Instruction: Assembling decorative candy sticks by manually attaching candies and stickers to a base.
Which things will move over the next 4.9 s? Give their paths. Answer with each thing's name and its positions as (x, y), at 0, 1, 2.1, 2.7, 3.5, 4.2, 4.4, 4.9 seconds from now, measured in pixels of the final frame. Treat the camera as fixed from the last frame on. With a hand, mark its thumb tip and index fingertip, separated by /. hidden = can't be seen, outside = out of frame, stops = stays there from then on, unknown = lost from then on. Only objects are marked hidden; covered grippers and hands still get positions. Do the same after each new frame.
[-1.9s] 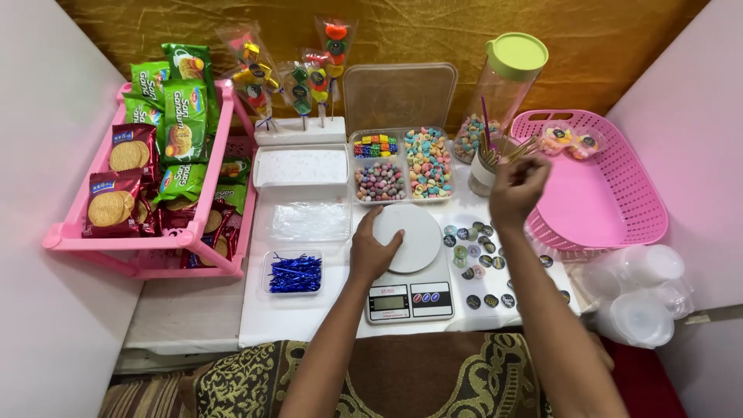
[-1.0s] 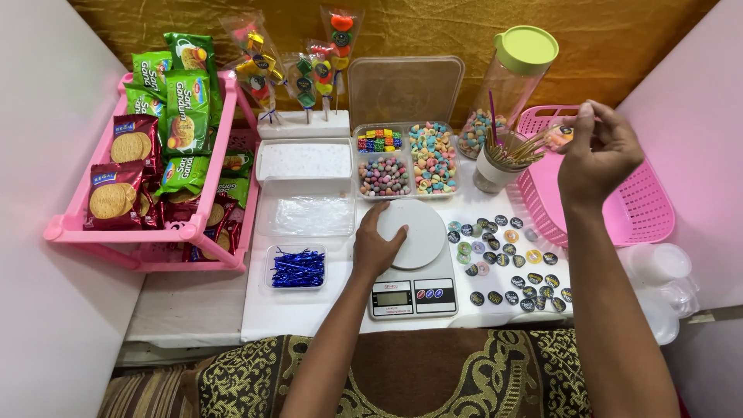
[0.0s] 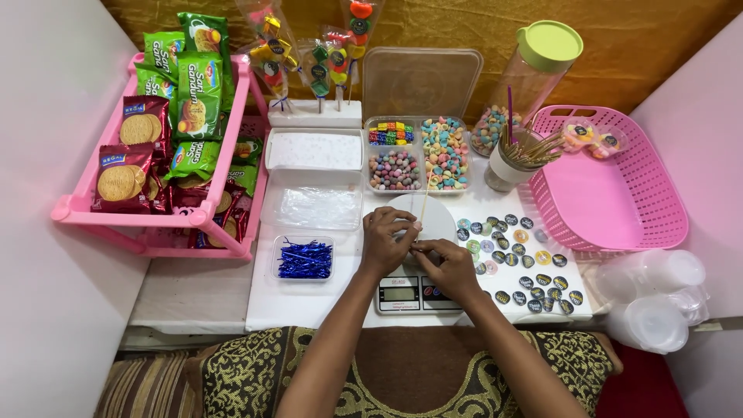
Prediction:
yellow cube candy: hidden hidden hidden (398, 122) (440, 162) (437, 182) (434, 182) (431, 186)
left hand: (419, 223)/(417, 233) (418, 232)/(411, 244) (420, 234)/(412, 244) (419, 234)/(412, 245) (412, 234)/(407, 246) (418, 245)/(408, 255) stops
right hand: (415, 251)/(413, 247) (403, 152)/(405, 148) (397, 130)/(403, 132) (397, 125)/(404, 123) (440, 165)/(445, 151) (442, 185)/(446, 178) (440, 183)/(442, 177) (436, 183)/(438, 180)

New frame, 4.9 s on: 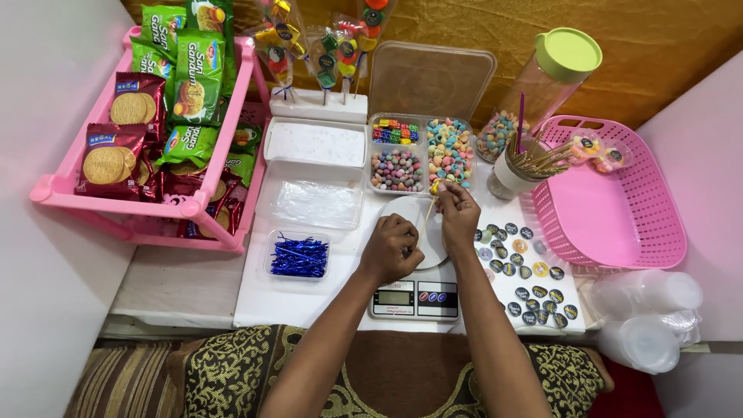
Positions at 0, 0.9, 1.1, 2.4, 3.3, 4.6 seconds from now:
wooden skewer: (425, 222) (415, 228) (413, 227) (410, 231) (407, 234) (408, 237)
yellow cube candy: (435, 188) (419, 201) (416, 204) (415, 207) (413, 204) (413, 217)
left hand: (418, 249)/(405, 259) (417, 232)/(410, 243) (416, 226)/(410, 240) (416, 224)/(412, 237) (414, 211)/(410, 204) (413, 217)/(411, 217)
right hand: (441, 186)/(442, 183) (422, 195)/(426, 193) (418, 198)/(422, 195) (418, 202)/(421, 198) (417, 206)/(422, 182) (430, 196)/(423, 188)

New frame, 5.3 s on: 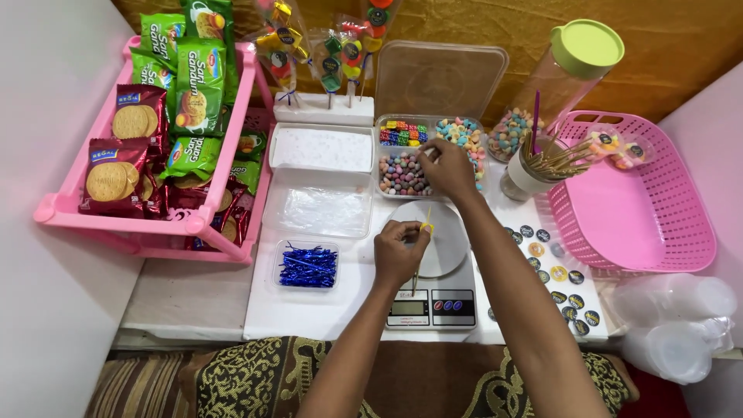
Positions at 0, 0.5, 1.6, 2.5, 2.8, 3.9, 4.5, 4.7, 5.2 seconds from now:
green cube candy: hidden hidden hidden (438, 191) (436, 202) (430, 209) (426, 210) (426, 211) (422, 215)
right hand: (420, 155)/(420, 151) (402, 141)/(406, 133) (406, 137)/(409, 129) (444, 195)/(441, 187) (439, 203)/(433, 191) (431, 209)/(428, 199) (425, 211)/(425, 197) (424, 213)/(424, 203) (428, 211)/(423, 206)

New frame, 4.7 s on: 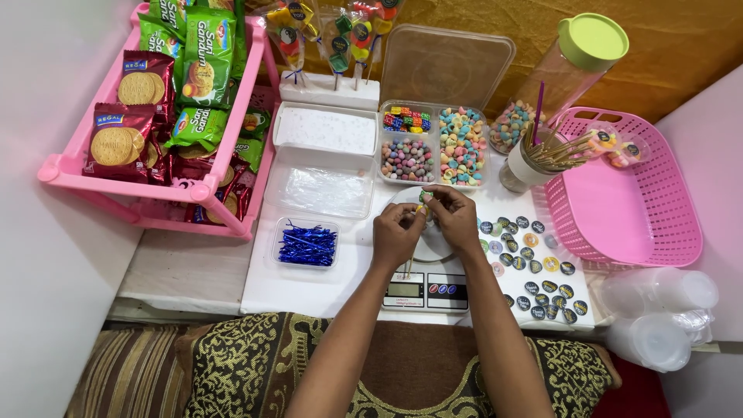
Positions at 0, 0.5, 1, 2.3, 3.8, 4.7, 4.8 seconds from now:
right hand: (424, 198)/(425, 188) (428, 196)/(423, 191) (430, 196)/(424, 190) (430, 200)/(426, 191) (430, 169)/(429, 165) (394, 124)/(403, 119) (393, 121)/(403, 119)

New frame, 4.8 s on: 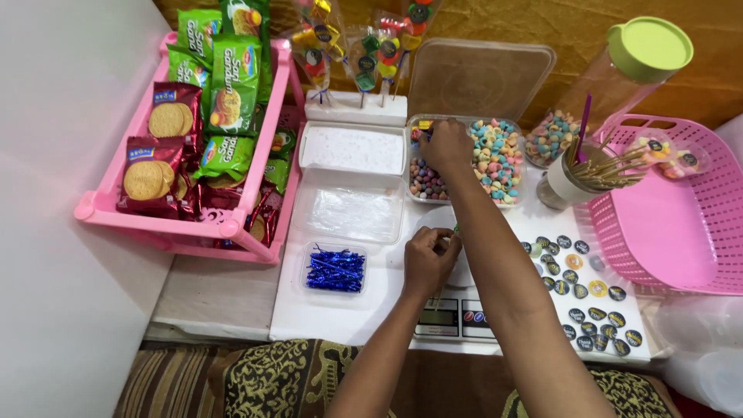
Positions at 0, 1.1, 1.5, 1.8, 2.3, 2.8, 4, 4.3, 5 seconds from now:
wooden skewer: (446, 266) (448, 264) (447, 266) (447, 264) (447, 261) (446, 259) (444, 258) (444, 258) (471, 275)
yellow cube candy: hidden hidden hidden hidden hidden hidden (452, 234) (452, 234) (463, 254)
blue cube candy: hidden hidden (445, 137) (462, 182) (460, 204) (460, 210) (455, 214) (453, 214) (453, 232)
left hand: (458, 236)/(454, 238) (459, 233)/(455, 240) (458, 233)/(455, 240) (457, 233)/(454, 239) (456, 236)/(454, 241) (455, 233)/(453, 241) (454, 231)/(451, 239) (452, 230)/(450, 238) (452, 240)/(448, 214)
right hand: (421, 137)/(432, 133) (427, 137)/(428, 130) (437, 133)/(434, 128) (470, 180)/(464, 168) (466, 205)/(465, 198) (466, 206)/(462, 199) (460, 212)/(456, 206) (459, 212)/(455, 208) (460, 238)/(452, 222)

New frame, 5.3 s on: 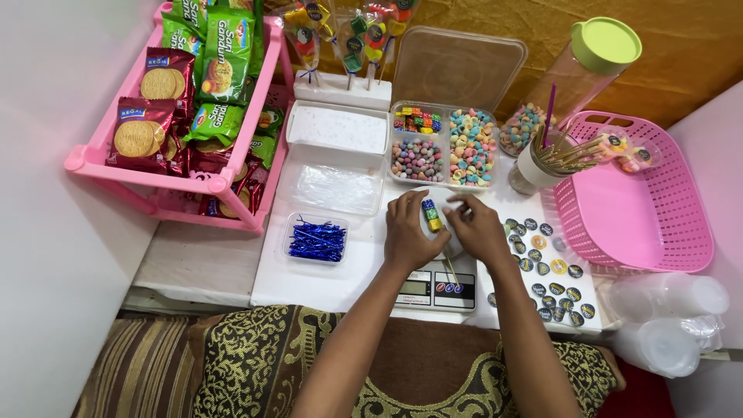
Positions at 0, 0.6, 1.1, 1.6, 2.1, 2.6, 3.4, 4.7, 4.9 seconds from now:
wooden skewer: (443, 246) (455, 240) (456, 232) stops
left hand: (440, 231)/(428, 194) (445, 230)/(423, 195) (447, 228)/(419, 196) (446, 226)/(420, 197) (445, 225)/(419, 195) (443, 225)/(419, 195) (449, 229)/(421, 194) (453, 220)/(434, 210) (413, 192)/(408, 177)
right hand: (446, 213)/(446, 203) (470, 258)/(472, 254) (477, 243)/(479, 242) (472, 240)/(474, 240) (469, 242)/(471, 241) (465, 244)/(467, 243) (467, 245)/(471, 245) (430, 256)/(438, 256) (428, 254)/(435, 255)

